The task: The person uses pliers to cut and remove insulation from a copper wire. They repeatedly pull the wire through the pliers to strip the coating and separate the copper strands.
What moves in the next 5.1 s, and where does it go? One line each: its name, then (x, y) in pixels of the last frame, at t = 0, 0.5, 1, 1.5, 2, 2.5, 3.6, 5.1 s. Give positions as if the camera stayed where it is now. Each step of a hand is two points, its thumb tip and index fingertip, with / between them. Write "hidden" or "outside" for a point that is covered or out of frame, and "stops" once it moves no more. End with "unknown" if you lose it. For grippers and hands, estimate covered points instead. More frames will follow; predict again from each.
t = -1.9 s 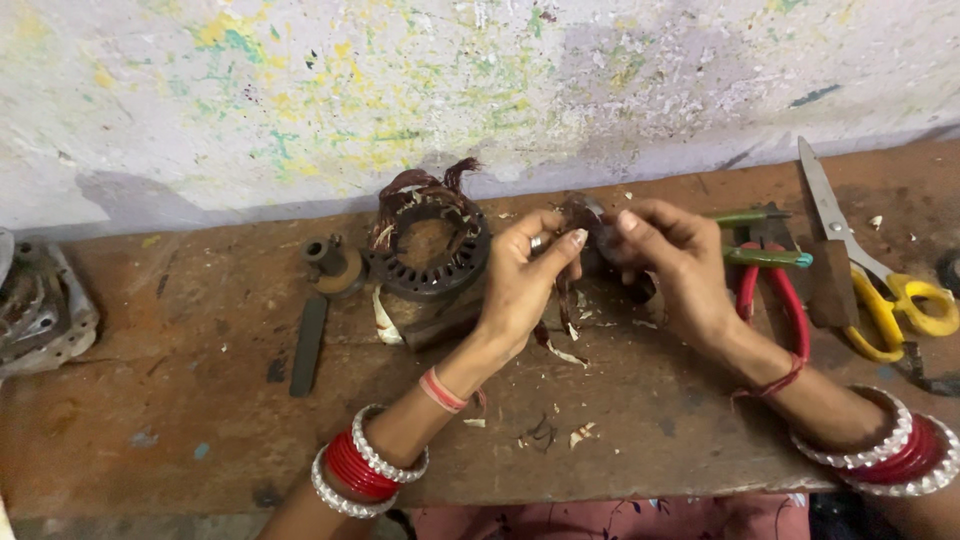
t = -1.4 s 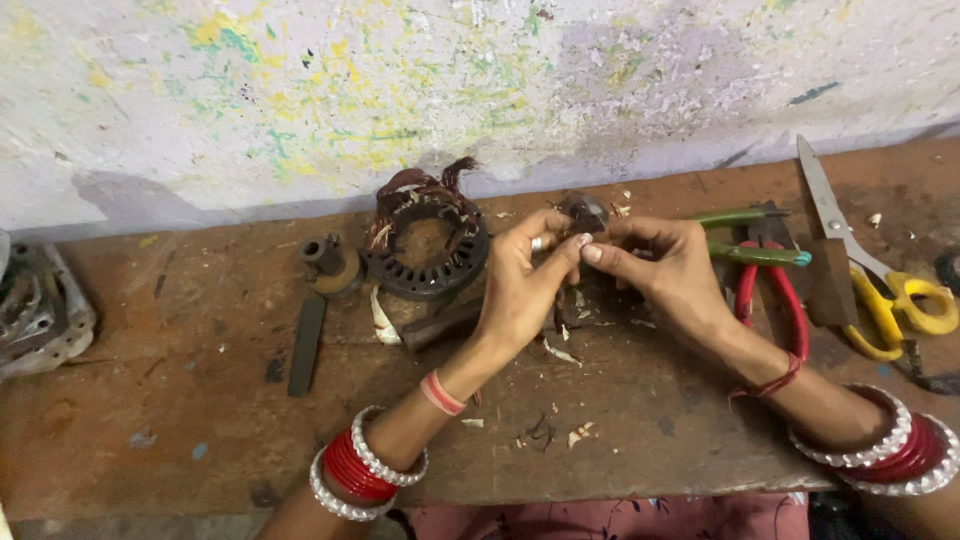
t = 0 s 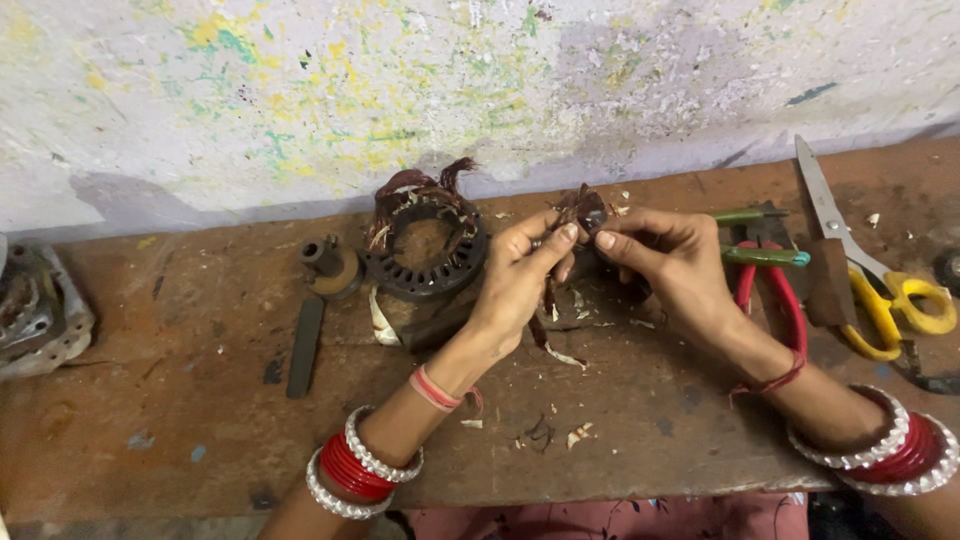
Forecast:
right hand: (603, 242)/(595, 234) (618, 237)/(607, 229) (610, 243)/(602, 237) (622, 237)/(607, 233) (614, 234)/(605, 235) (610, 246)/(605, 246) (612, 240)/(607, 243) (631, 223)/(625, 230)

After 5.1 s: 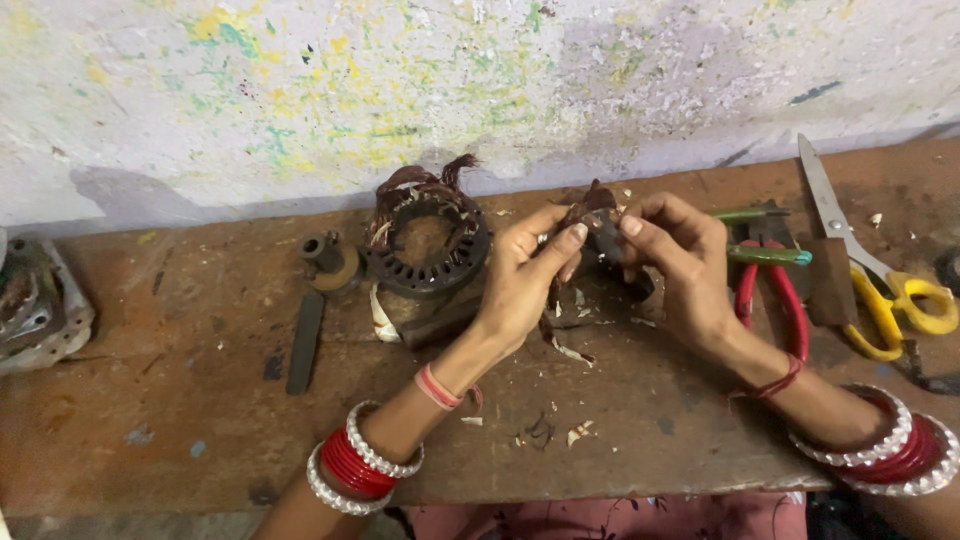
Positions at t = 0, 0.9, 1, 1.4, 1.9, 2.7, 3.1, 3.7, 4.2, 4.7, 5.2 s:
bundle of dark copper wire: (582, 222) (574, 214) (578, 215) (586, 221) (586, 221) (596, 226) (589, 222) (602, 229) (603, 239) (623, 251) (612, 231)
left hand: (580, 230)/(595, 223) (569, 223)/(581, 221) (572, 225)/(585, 224) (585, 232)/(595, 227) (580, 232)/(591, 230) (592, 235)/(602, 234) (582, 229)/(596, 237) (585, 233)/(603, 250) (585, 233)/(603, 255) (606, 257)/(628, 264) (596, 233)/(610, 246)
right hand: (634, 223)/(627, 230) (615, 245)/(613, 242) (638, 230)/(621, 233) (633, 225)/(614, 229) (626, 229)/(618, 230) (611, 247)/(612, 247) (607, 254)/(605, 240) (631, 222)/(618, 225) (636, 217)/(627, 240) (653, 193)/(627, 222) (628, 224)/(620, 224)

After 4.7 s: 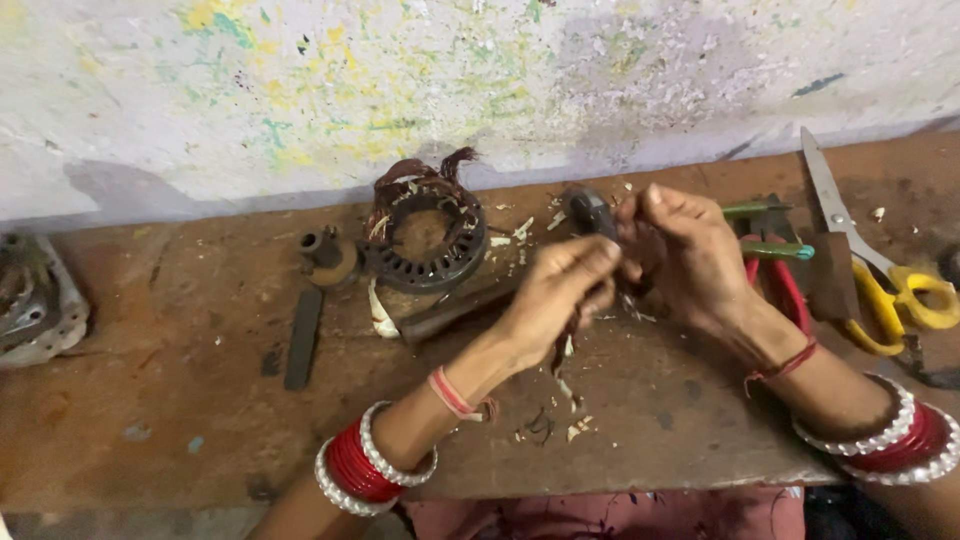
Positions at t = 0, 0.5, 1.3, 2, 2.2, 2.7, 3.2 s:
bundle of dark copper wire: (622, 249) (612, 229) (579, 221) (578, 222) (579, 221) stops
left hand: (605, 255)/(627, 262) (596, 230)/(610, 244) (574, 232)/(583, 224) (576, 232)/(579, 219) (578, 233)/(579, 221) (590, 244)/(591, 222) (585, 239)/(591, 224)
right hand: (653, 190)/(626, 220) (627, 221)/(619, 222) (608, 237)/(606, 192) (613, 234)/(612, 198) (613, 235)/(610, 204) (613, 233)/(623, 223) (610, 239)/(618, 231)

